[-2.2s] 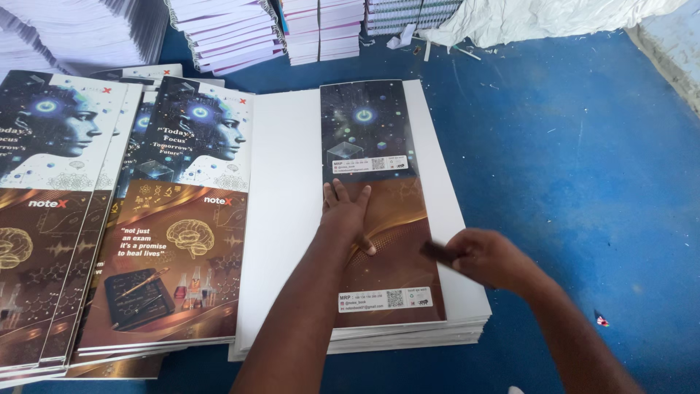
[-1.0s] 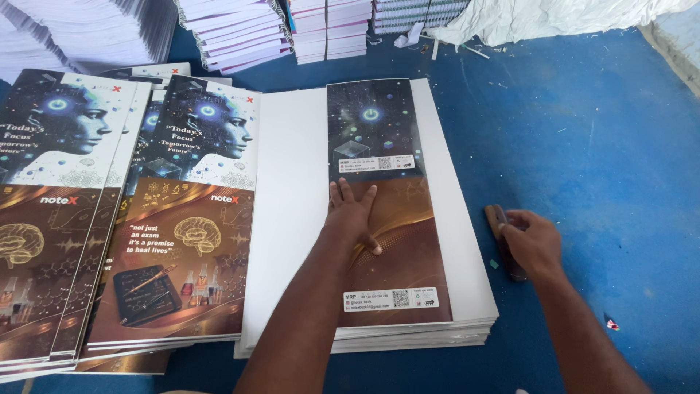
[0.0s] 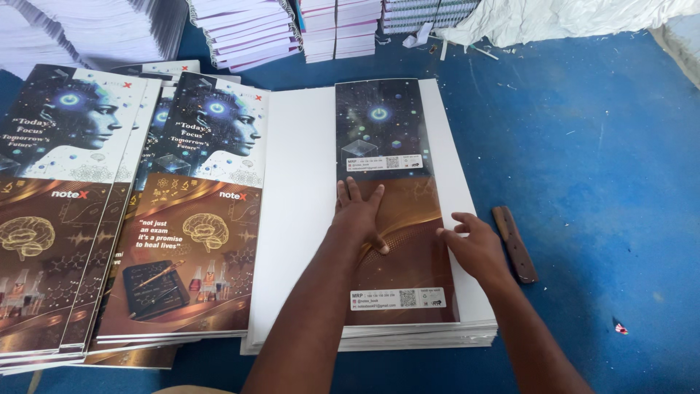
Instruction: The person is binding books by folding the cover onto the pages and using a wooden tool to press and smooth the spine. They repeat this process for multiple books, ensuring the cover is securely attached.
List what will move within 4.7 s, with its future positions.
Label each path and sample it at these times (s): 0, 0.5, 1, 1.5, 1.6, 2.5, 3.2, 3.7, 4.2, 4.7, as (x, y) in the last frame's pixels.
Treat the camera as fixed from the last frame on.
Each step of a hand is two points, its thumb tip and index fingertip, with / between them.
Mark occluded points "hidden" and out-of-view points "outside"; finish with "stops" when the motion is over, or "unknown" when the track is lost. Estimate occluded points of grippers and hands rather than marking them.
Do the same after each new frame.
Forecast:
printed book cover with pages: (392, 195) (392, 194) (392, 192) (392, 187) (392, 184) (372, 184) (331, 169) (277, 163) (204, 167) (186, 181)
left hand: (384, 255)/(381, 184) (385, 255)/(380, 183) (385, 247)/(389, 190) (457, 207)/(398, 195) (466, 219)/(398, 186) (413, 196)/(393, 149) (330, 200)/(319, 137) (238, 188)/(227, 115) (156, 208)/(142, 151) (125, 221)/(116, 168)
right hand: (440, 230)/(456, 214) (437, 229)/(452, 210) (439, 226)/(440, 216) (454, 197)/(436, 200) (467, 191)/(440, 199) (436, 211)/(424, 226) (426, 221)/(426, 227) (424, 225)/(425, 226) stops

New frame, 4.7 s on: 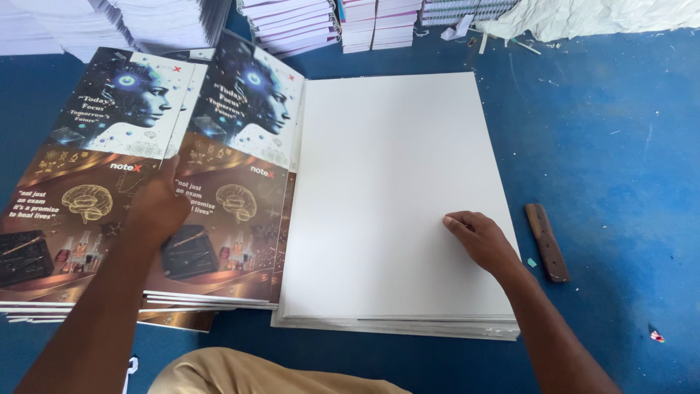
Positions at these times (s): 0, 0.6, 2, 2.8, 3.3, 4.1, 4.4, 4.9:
left hand: (180, 198)/(174, 151) (196, 206)/(200, 175) (336, 222)/(323, 196) (340, 222)/(326, 195) (340, 222)/(326, 195) (339, 222)/(325, 195) (335, 221)/(323, 197) (320, 205)/(303, 186)
right hand: (447, 222)/(450, 220) (447, 222)/(449, 221) (447, 225)/(448, 220) (481, 222)/(477, 211) (492, 222)/(522, 204) (498, 220)/(516, 207) (504, 209)/(518, 197) (504, 211)/(510, 203)

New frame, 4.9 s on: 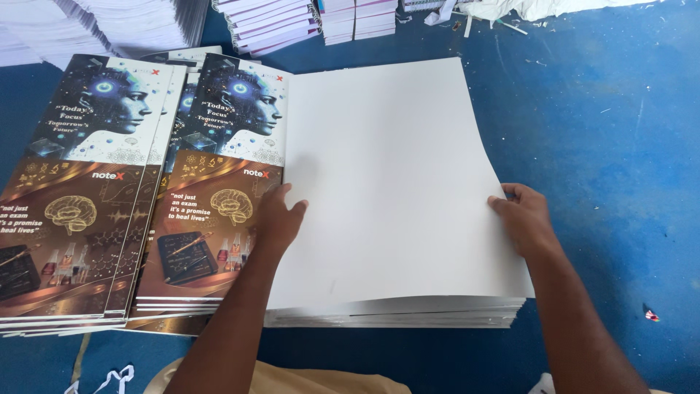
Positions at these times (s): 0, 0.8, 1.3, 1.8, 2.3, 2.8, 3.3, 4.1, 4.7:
printed book cover with pages: (388, 178) (392, 178) (396, 178) (409, 178) (431, 178) (446, 180) (449, 180) (450, 177) (450, 174)
left hand: (305, 201)/(288, 183) (289, 203)/(284, 217) (297, 210)/(287, 202) (311, 211)/(302, 201) (333, 209)/(323, 198) (349, 209)/(340, 196) (358, 209)/(349, 198) (360, 209)/(354, 198) (361, 205)/(362, 206)
right hand: (491, 197)/(498, 190) (501, 199)/(503, 192) (501, 197)/(511, 186) (523, 186)/(523, 186) (534, 174)/(539, 175) (522, 168)/(529, 167) (486, 172)/(500, 166) (451, 181)/(466, 171) (444, 184)/(458, 173)

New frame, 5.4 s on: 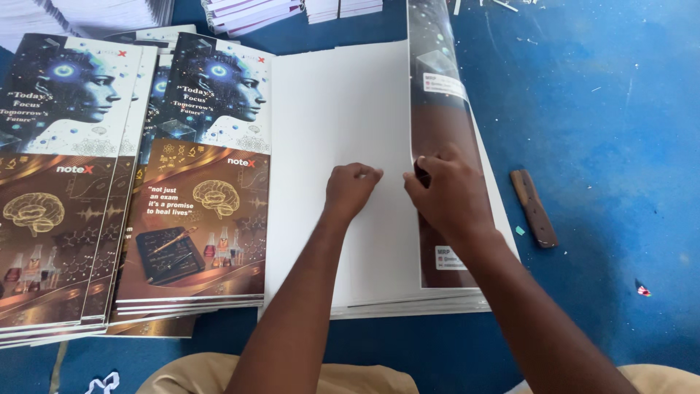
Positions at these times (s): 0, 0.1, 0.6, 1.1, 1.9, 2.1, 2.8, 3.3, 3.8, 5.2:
printed book cover with pages: (437, 153) (438, 149) (427, 143) (415, 143) (404, 144) (401, 148) (402, 151) (399, 152) stops
left hand: (380, 172)/(374, 176) (380, 163)/(373, 175) (372, 146)/(377, 171) (382, 162)/(378, 174) (367, 165)/(368, 175) (364, 167)/(363, 178) (366, 178)/(340, 163) (360, 179)/(331, 162) (358, 179)/(330, 162) (354, 176)/(354, 162)
right hand: (408, 176)/(421, 161) (403, 178)/(416, 166) (380, 185)/(392, 189) (363, 197)/(379, 184) (414, 153)/(444, 113) (410, 156)/(442, 116) (404, 168)/(437, 122) (397, 168)/(431, 121) (396, 170)/(430, 125) (395, 174)/(424, 131)

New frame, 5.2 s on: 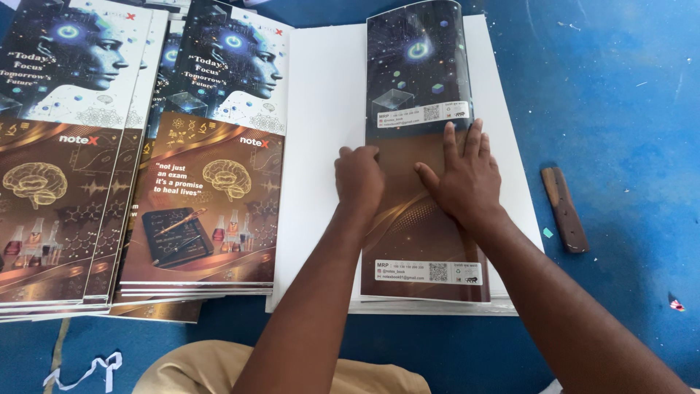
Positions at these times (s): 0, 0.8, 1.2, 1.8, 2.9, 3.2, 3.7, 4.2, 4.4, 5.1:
brown wooden pressing tool: (564, 209) (564, 209) (564, 209) (564, 209) (564, 209) (564, 209) (571, 219) (563, 207) (563, 204) (466, 174)
left hand: (374, 165)/(374, 151) (413, 182)/(404, 138) (413, 215)/(405, 134) (410, 218)/(406, 136) (413, 218)/(406, 136) (413, 220)/(407, 136) (411, 221)/(407, 137) (404, 224)/(401, 140) stops
right hand: (418, 166)/(452, 121) (415, 165)/(447, 130) (417, 165)/(448, 130) (414, 166)/(447, 131) (454, 163)/(463, 135) (486, 160)/(488, 145) (548, 181)/(553, 174) (555, 204)/(574, 187) (551, 200)/(563, 192) (460, 186)/(455, 162)

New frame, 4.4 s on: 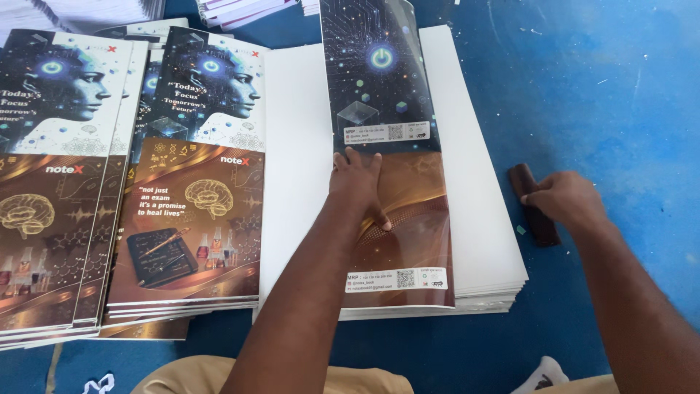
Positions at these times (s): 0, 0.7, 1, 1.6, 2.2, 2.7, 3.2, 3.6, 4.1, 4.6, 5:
brown wooden pressing tool: (532, 206) (432, 185) (433, 188) (436, 189) (434, 183) (438, 173) (441, 150) (443, 137) (445, 121) (443, 105) (442, 94)
left hand: (384, 232)/(376, 151) (388, 234)/(377, 153) (387, 234)/(378, 154) (386, 234)/(378, 155) (384, 239)/(393, 156) stops
right hand: (525, 201)/(536, 192) (435, 193)/(430, 170) (434, 196)/(430, 173) (433, 196)/(428, 174) (431, 194)/(428, 171) (433, 186)/(433, 163) (436, 166)/(446, 154) (438, 156)/(448, 144) (436, 143)/(449, 133) (437, 129)/(450, 119) (439, 118)/(452, 109)

